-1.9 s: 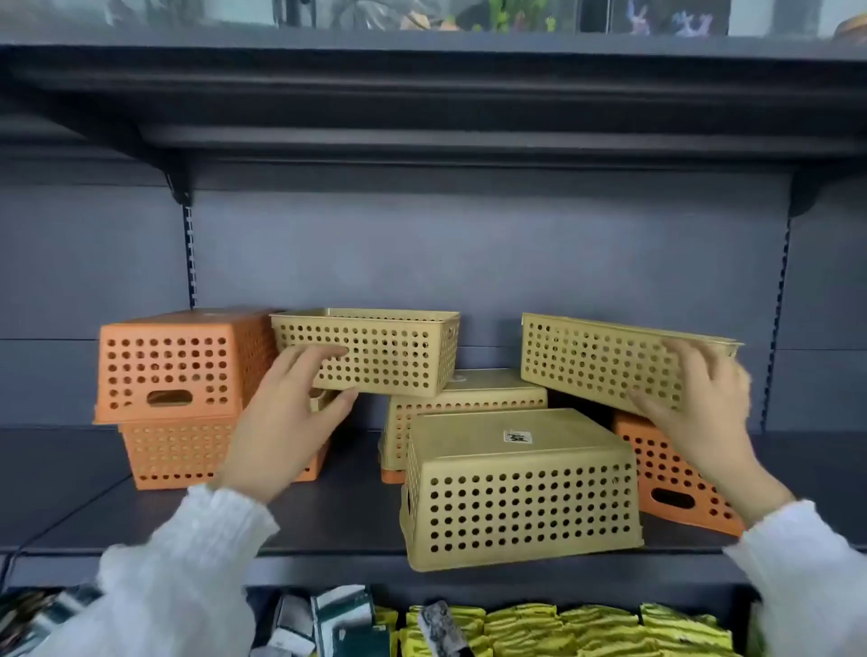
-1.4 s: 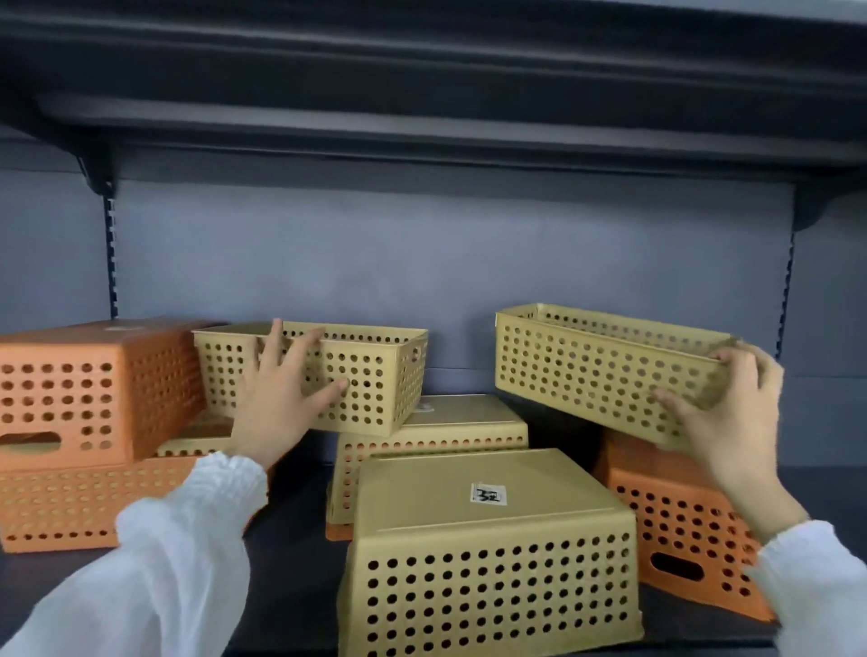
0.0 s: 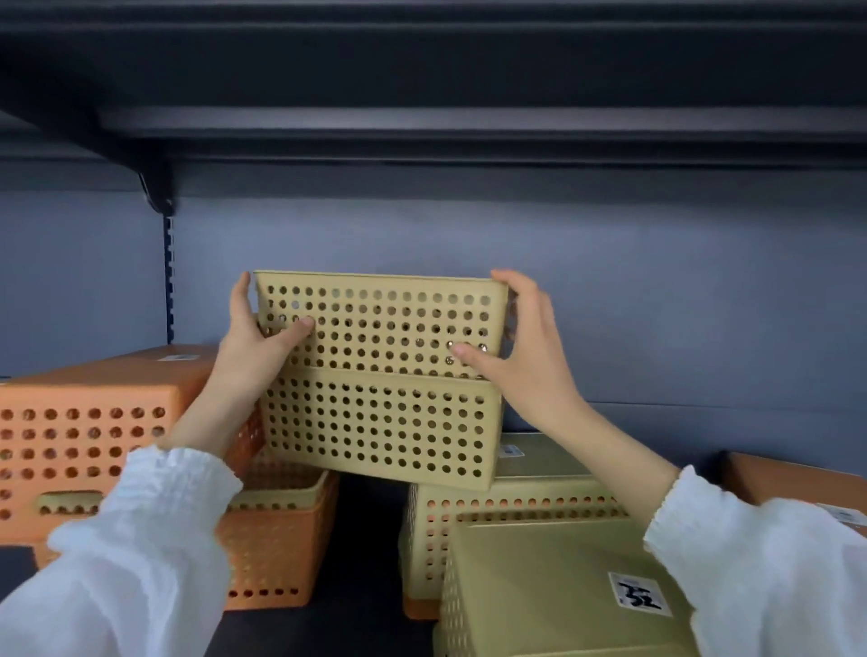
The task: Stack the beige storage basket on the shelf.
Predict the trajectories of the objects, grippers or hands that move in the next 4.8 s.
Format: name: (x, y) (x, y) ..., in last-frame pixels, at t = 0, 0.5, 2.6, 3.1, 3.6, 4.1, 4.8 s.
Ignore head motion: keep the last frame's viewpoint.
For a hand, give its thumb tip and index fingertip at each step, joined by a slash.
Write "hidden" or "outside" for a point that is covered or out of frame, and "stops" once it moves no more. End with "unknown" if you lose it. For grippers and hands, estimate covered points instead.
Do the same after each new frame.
beige perforated basket: (382, 328) (424, 361) hidden (524, 362) (524, 362) (524, 362) (540, 370)
beige perforated basket: (379, 427) (425, 423) (518, 423) (518, 423) (518, 423) (518, 423) (534, 434)
beige perforated basket: (569, 596) (569, 596) hidden (503, 258) (504, 292) (506, 294) (517, 338)
left hand: (313, 315)/(248, 269) (344, 344)/(288, 316) unknown
right hand: (453, 342)/(487, 272) (500, 398)/(526, 345) unknown

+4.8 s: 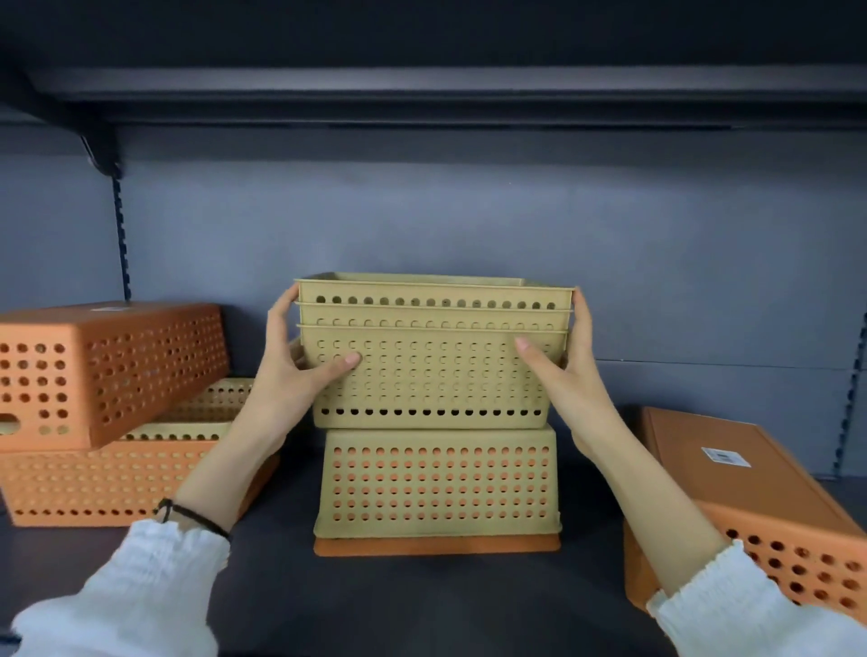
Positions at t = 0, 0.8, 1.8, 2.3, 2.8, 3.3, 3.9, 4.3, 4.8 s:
beige perforated basket: (433, 318) (219, 400) (169, 567) (261, 539) (351, 503) (350, 501) (497, 511) stops
beige perforated basket: (433, 378) (238, 484) (179, 648) (266, 613) (352, 570) (351, 570) (484, 573) stops
beige perforated basket: (433, 294) (209, 339) (189, 490) (278, 468) (359, 445) (358, 446) (487, 465) stops
beige perforated basket: (439, 482) (439, 482) (439, 482) (537, 466) (599, 464) (606, 452) (620, 449) (638, 452) (652, 440)
orange perforated basket: (438, 545) (438, 545) (438, 545) (554, 547) (613, 543) (618, 529) (630, 529) (645, 530) (648, 514)
left hand: (359, 361)/(307, 287) (85, 458)/outside (24, 649)/outside (155, 592)/(87, 482) (254, 533)/(219, 443) (261, 534)/(223, 418) (451, 383)/(440, 358) (540, 391)/(497, 372) (541, 377)/(543, 339)
right hand: (514, 341)/(568, 285) (389, 429)/(467, 317) (471, 484)/(505, 411) (573, 505)/(599, 432) (642, 486)/(681, 422) (642, 454)/(672, 408) (668, 452)/(705, 406) (702, 455)/(735, 408) (765, 410)/(765, 383)

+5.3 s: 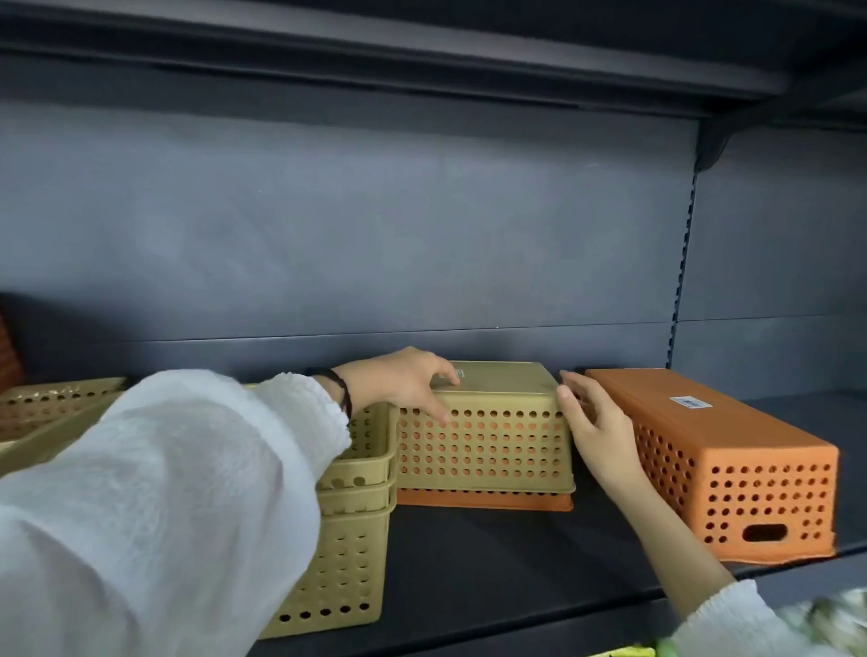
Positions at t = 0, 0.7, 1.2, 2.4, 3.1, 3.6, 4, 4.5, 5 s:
beige perforated basket: (485, 428) (514, 398) (501, 366) (464, 235) (291, 291) (248, 372) (253, 392) (254, 410) (184, 412)
orange perforated basket: (485, 500) (515, 466) (506, 431) (504, 445) stops
left hand: (457, 416)/(460, 379) (454, 367)/(445, 338) (442, 334)/(429, 313) (303, 120)/(303, 109) (27, 178)/(79, 175) outside (16, 349)/(43, 354) (0, 387)/(23, 378) (417, 500)/(406, 472)
right hand: (557, 392)/(558, 371) (603, 374)/(609, 349) (559, 435)/(602, 377) (597, 254)/(632, 207) (475, 220)/(444, 213) (361, 286)/(315, 309) (359, 305)/(369, 331) (373, 351)/(356, 363) (552, 508)/(542, 446)

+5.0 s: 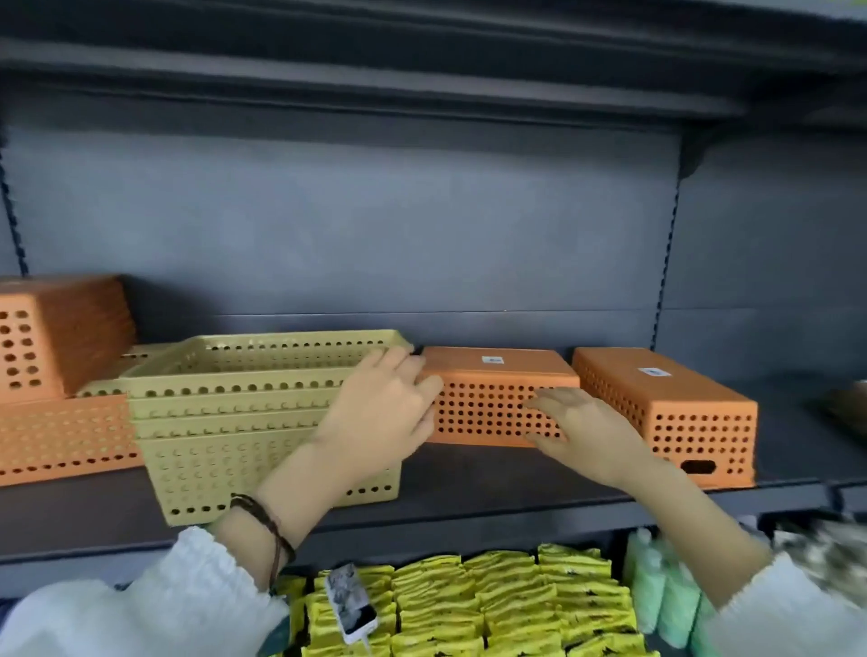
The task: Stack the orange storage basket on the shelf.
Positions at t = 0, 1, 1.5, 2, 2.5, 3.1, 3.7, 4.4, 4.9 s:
orange perforated basket: (494, 396) (494, 396) (494, 396) (494, 396) (494, 396) (494, 396) (504, 383) (537, 331) (573, 252)
orange perforated basket: (667, 410) (638, 424) (614, 427) (621, 408) (605, 424) (633, 427) (635, 411) (643, 412) (588, 407)
left hand: (431, 410)/(424, 396) (657, 457)/(630, 388) (637, 485)/(569, 388) (533, 316)/(540, 313) (525, 369)/(517, 350) (494, 399)/(478, 351) (487, 399)/(476, 346) (500, 345)/(466, 306) (526, 265)/(493, 266)
right hand: (526, 431)/(523, 392) (704, 429)/(691, 406) (695, 410)/(697, 396) (783, 342)/(722, 340) (711, 359)/(680, 359) (720, 381)/(703, 369) (721, 360)/(707, 359) (737, 386)/(721, 357) (664, 351)/(650, 346)

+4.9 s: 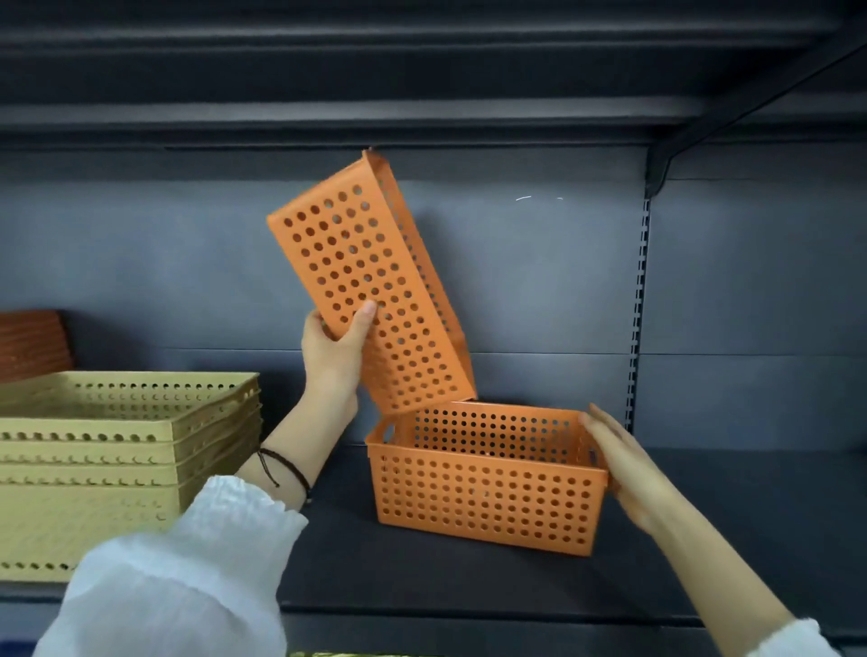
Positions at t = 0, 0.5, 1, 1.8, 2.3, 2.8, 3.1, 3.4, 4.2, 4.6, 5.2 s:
orange perforated basket: (375, 287) (456, 355) (478, 397) (451, 421) (445, 426) stops
orange perforated basket: (488, 477) (473, 498) (473, 498) (450, 486) (449, 478) stops
orange perforated basket: (33, 343) (33, 343) (33, 343) (33, 343) (33, 343) (33, 343) (33, 343) outside outside outside outside
left hand: (369, 302)/(346, 303) (423, 360)/(312, 325) (410, 407)/(356, 347) (366, 431)/(347, 414) (45, 437)/(46, 420) outside outside outside outside outside outside
right hand: (576, 412)/(577, 402) (532, 421)/(545, 373) (578, 421)/(593, 361) (520, 441)/(545, 400) (247, 433)/(241, 393) outside outside outside outside outside outside

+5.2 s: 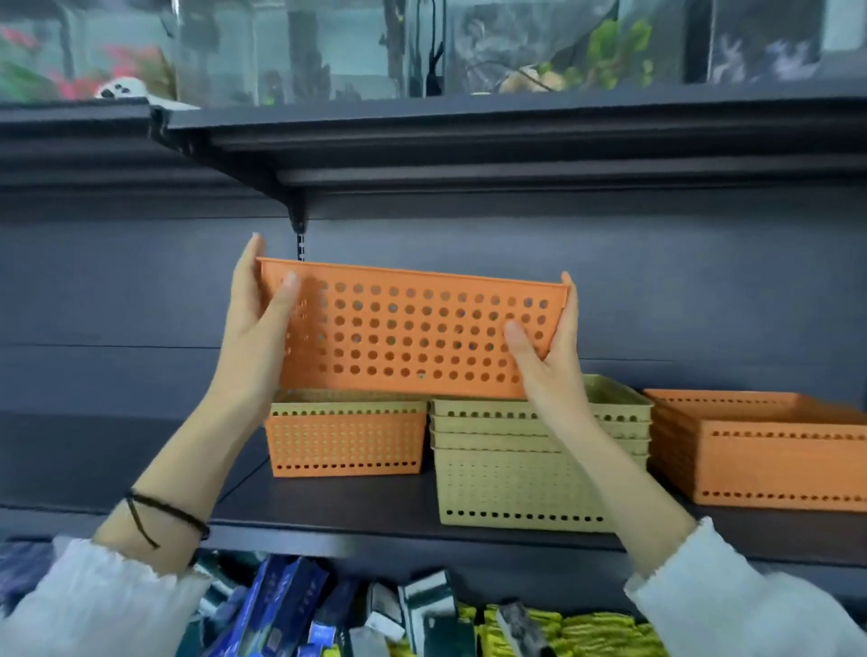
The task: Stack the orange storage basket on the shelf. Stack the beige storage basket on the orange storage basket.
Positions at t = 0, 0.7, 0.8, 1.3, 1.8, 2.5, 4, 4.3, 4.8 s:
orange perforated basket: (413, 332) (753, 365) (756, 376) (711, 377) (713, 403) (710, 392) stops
beige perforated basket: (348, 404) (348, 404) (348, 404) (348, 404) (348, 404) (348, 404) (330, 386) (311, 330) (439, 316)
left hand: (286, 272)/(257, 233) (735, 348)/(683, 315) (744, 352)/(691, 326) (715, 368)/(701, 357) (720, 393)/(704, 382) (365, 403)/(361, 383) (265, 383)/(268, 371) (241, 303)/(246, 305) (354, 288)/(334, 266)
right hand: (508, 323)/(565, 270) outside outside (855, 381)/outside outside/(854, 398) (510, 380)/(490, 360) (364, 405)/(401, 372) (341, 332)/(397, 298) (509, 284)/(535, 272)

